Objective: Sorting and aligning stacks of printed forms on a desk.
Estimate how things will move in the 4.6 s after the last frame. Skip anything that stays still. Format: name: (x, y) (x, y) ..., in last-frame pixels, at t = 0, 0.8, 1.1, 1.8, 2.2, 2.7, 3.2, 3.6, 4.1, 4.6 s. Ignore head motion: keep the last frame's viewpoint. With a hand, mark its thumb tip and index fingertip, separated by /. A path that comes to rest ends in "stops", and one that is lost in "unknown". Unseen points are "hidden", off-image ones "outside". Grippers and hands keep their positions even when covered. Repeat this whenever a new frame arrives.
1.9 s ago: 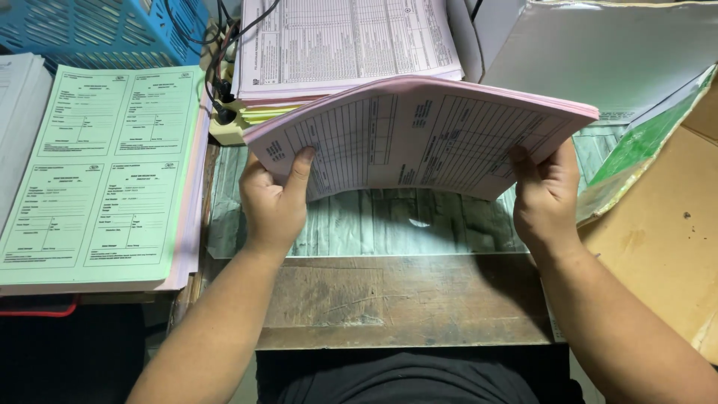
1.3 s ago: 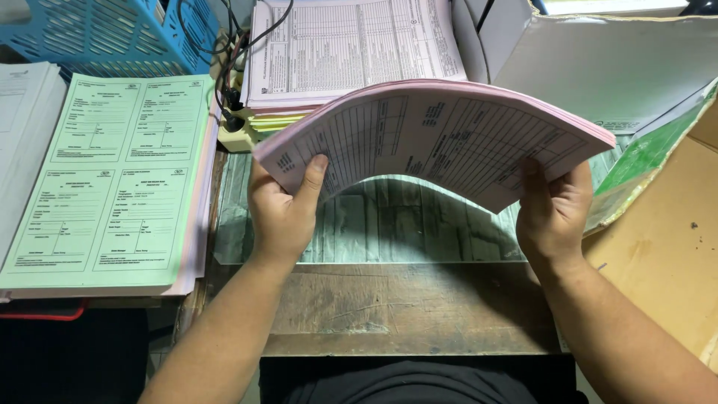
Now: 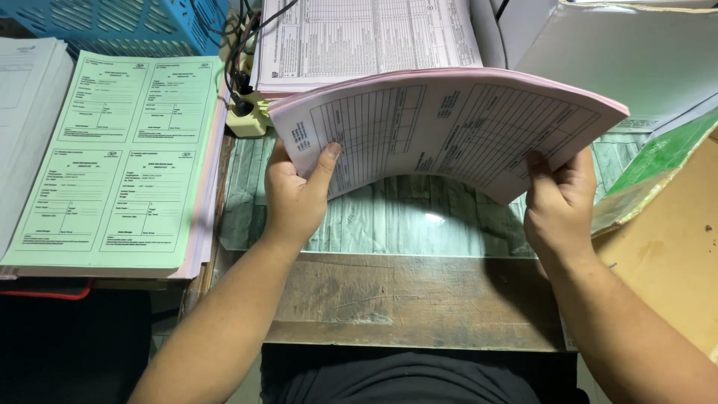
stack of pink delivery receipt forms: (435, 129) (419, 146) (404, 133) (343, 159) (419, 148) (451, 145) (454, 142) (497, 146) (432, 216) (433, 196)
left hand: (334, 151)/(316, 132) (320, 158)/(317, 139) (190, 169)/(270, 116) (303, 184)/(269, 130) (360, 194)/(333, 147) (370, 173)/(337, 150) (381, 180)/(371, 160) (355, 241)/(338, 203) (293, 244)/(288, 235) (316, 236)/(304, 216)
right hand: (533, 154)/(543, 125) (522, 161)/(522, 136) (512, 179)/(509, 150) (499, 227)/(508, 182) (498, 200)/(503, 167) (516, 190)/(551, 149) (513, 184)/(520, 153) (556, 200)/(582, 166) (553, 242)/(582, 203) (541, 226)/(557, 202)

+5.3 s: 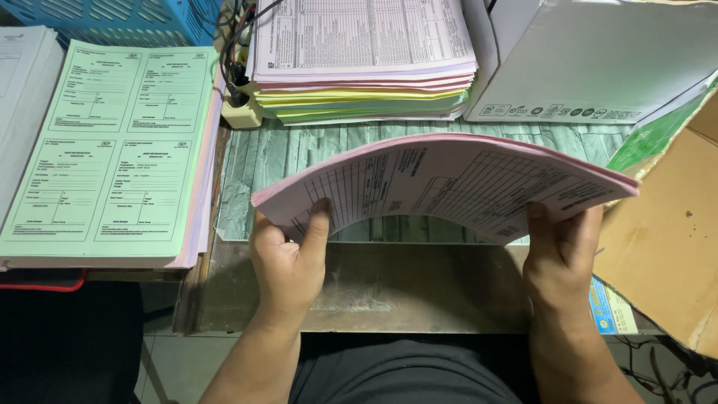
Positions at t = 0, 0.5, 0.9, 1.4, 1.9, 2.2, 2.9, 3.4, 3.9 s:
stack of pink delivery receipt forms: (432, 182) (434, 172) (437, 171) (439, 171) (405, 239) (409, 242) (407, 230) stops
left hand: (325, 211)/(304, 190) (319, 209)/(302, 191) (318, 210)/(301, 192) (314, 204)/(303, 190) (310, 211)/(295, 180) (342, 234)/(322, 189) (412, 179)/(418, 162) (414, 178)/(417, 164) (412, 180)/(423, 162)
right hand: (536, 209)/(577, 170) (553, 209)/(573, 181) (601, 194)/(616, 187) (554, 207)/(624, 152) (511, 235)/(517, 181) (505, 231)/(508, 182) (471, 208)/(450, 183) (475, 212)/(450, 188) (473, 214)/(453, 192)

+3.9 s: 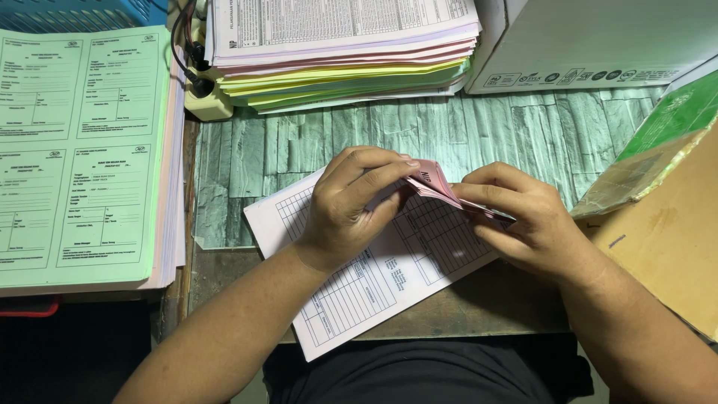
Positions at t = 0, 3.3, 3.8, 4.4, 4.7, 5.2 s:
stack of pink delivery receipt forms: (387, 258) (362, 212) stops
stack of pink densely printed checklist forms: hidden (556, 273) (433, 231) (413, 265) (410, 249) (416, 252)
left hand: (401, 183)/(412, 166) (378, 266)/(382, 246) (265, 311)/(271, 295) (275, 297)/(248, 275) (278, 298)/(240, 266) (286, 300)/(269, 278)
right hand: (475, 216)/(451, 193) outside (611, 266)/(618, 245) (573, 270)/(597, 247) (564, 269)/(593, 236) (557, 272)/(586, 240)

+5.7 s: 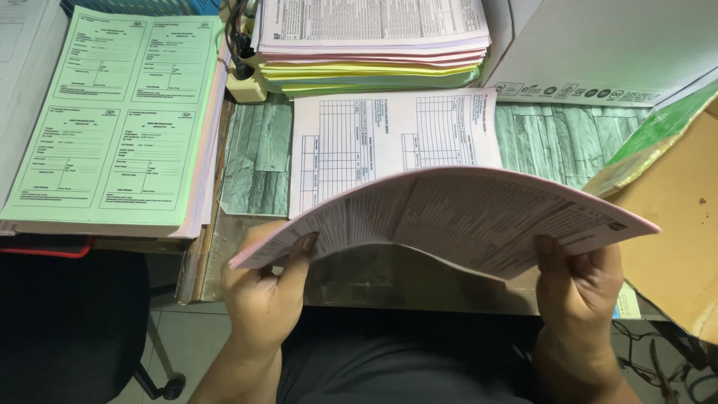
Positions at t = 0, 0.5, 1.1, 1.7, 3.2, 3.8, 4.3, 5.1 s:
stack of pink densely printed checklist forms: (426, 213) (416, 209) (393, 144) (469, 165) (460, 193) (440, 240) (443, 237) (438, 223)
left hand: (306, 245)/(296, 230) (300, 226)/(298, 205) (299, 239)/(284, 171) (362, 226)/(341, 219) (280, 220)/(265, 214) (296, 259)/(285, 242) (304, 269)/(282, 244) (312, 246)/(302, 229)
right hand: (547, 244)/(568, 218) (533, 228)/(533, 214) (493, 237)/(501, 197) (509, 239)/(536, 202) (587, 253)/(615, 217) (550, 257)/(572, 246) (574, 260)/(603, 253) (568, 249)/(591, 231)

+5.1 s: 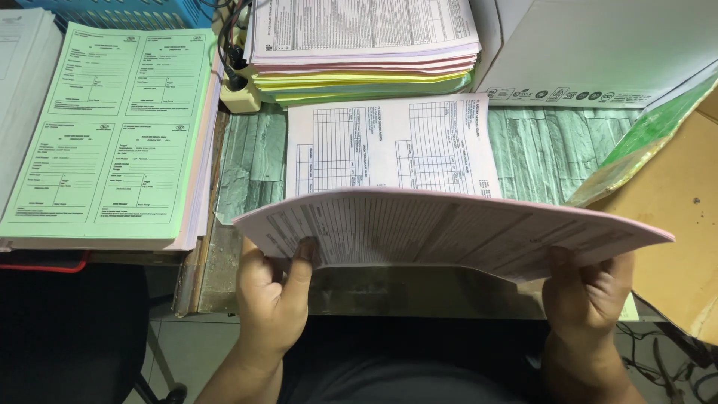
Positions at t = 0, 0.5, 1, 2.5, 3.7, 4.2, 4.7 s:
stack of pink densely printed checklist forms: (432, 230) (441, 217) (384, 175) (510, 175) (421, 225) (418, 217) (405, 128)
left hand: (306, 256)/(296, 239) (316, 247)/(319, 220) (330, 231)/(311, 206) (373, 252)/(374, 248) (294, 254)/(281, 240) (292, 226)/(292, 210) (304, 118)/(308, 103)
right hand: (562, 254)/(584, 235) (573, 227)/(587, 209) (500, 238)/(510, 214) (561, 230)/(600, 185) (541, 249)/(563, 231) (546, 223)/(562, 195) (505, 116)/(519, 99)

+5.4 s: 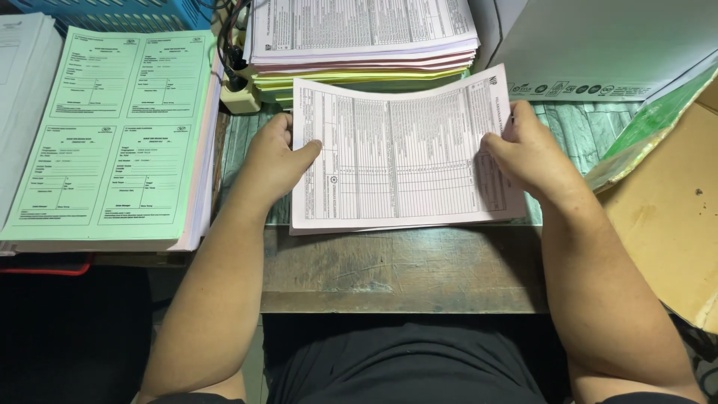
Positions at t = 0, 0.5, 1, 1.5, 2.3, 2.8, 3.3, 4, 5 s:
stack of pink densely printed checklist forms: (404, 157) (396, 162) (396, 161) (413, 144) (415, 103) (399, 95) (405, 89) (405, 91) (405, 102)
left hand: (320, 146)/(311, 133) (327, 151)/(289, 129) (328, 151)/(288, 128) (321, 122)/(295, 118) (320, 126)/(282, 93) (309, 117)/(295, 107) (305, 113)/(287, 92) (302, 106)/(280, 86) (308, 125)/(292, 106)
right hand: (486, 140)/(499, 115) (464, 137)/(497, 115) (470, 123)/(487, 111) (530, 96)/(552, 86) (506, 120)/(540, 83) (491, 120)/(495, 106) (504, 123)/(524, 97) (507, 111)/(528, 75) (505, 112)/(509, 92)

